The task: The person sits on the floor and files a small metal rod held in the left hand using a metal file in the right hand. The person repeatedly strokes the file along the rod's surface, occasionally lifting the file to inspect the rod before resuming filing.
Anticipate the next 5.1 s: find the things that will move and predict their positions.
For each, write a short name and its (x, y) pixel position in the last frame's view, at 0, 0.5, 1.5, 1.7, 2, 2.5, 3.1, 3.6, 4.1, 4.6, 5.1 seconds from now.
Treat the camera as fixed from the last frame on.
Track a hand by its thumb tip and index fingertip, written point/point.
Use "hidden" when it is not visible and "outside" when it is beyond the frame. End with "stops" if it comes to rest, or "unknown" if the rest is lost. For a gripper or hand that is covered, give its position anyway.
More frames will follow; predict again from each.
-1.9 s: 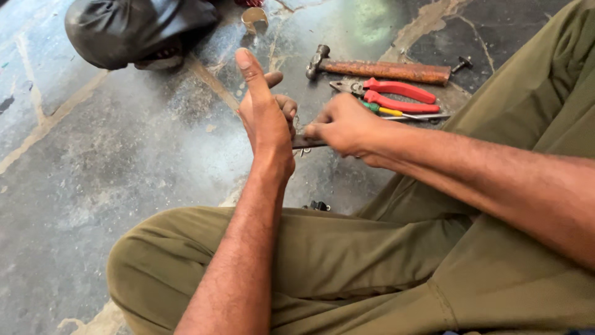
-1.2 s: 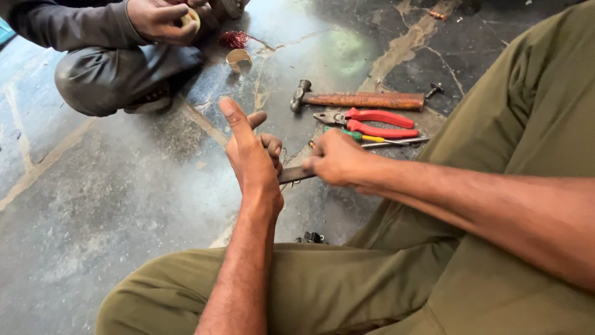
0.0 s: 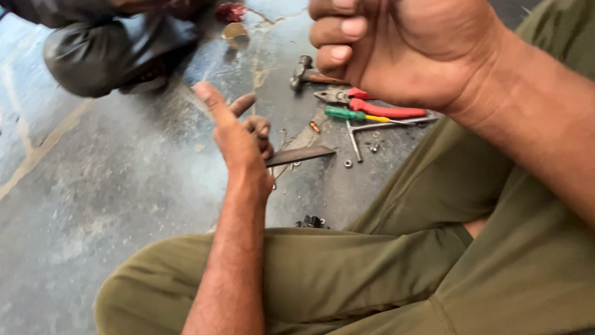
flat metal file: (297, 154) (296, 153) (284, 160) (288, 159) (290, 157) (287, 160) (294, 158) (289, 159) (280, 161) (290, 158) (296, 157)
right hand: outside/(373, 4) outside/(415, 10) (299, 149)/(306, 147) (297, 148)/(305, 146) (299, 145)/(309, 144) (297, 148)/(307, 147) (303, 146)/(312, 144) (300, 147)/(308, 146) (295, 148)/(303, 148) (302, 147)/(309, 144) (311, 144)/(320, 143)

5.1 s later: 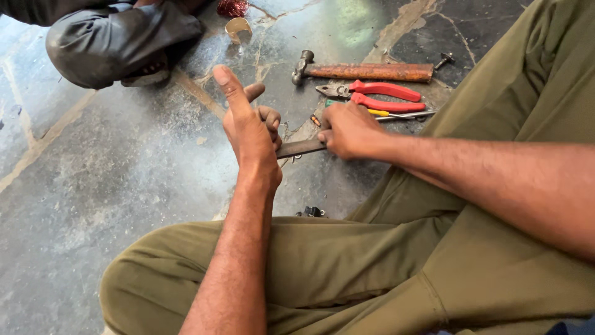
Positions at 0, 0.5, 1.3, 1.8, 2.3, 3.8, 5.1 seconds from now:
small metal rod: hidden hidden (318, 13) hidden hidden (289, 138) hidden
right hand: (315, 137)/(323, 136) (316, 139)/(321, 137) outside/(324, 20) (299, 131)/(304, 128) (308, 137)/(315, 135) (296, 139)/(303, 136) (302, 145)/(310, 142)

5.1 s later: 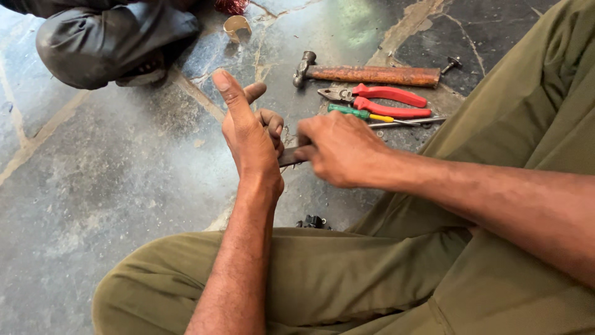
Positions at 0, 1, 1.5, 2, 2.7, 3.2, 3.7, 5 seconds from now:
left hand: (215, 76)/(267, 92) (217, 76)/(270, 92) (217, 82)/(268, 94) (220, 81)/(268, 97) (217, 79)/(267, 93) (215, 81)/(268, 96) (218, 80)/(270, 94) (203, 90)/(262, 98)
right hand: (304, 155)/(313, 151) (307, 149)/(313, 145) (312, 146)/(318, 142) (310, 150)/(314, 147) (312, 148)/(318, 146) (316, 148)/(325, 147) (312, 149)/(319, 148) (321, 54)/(325, 71)

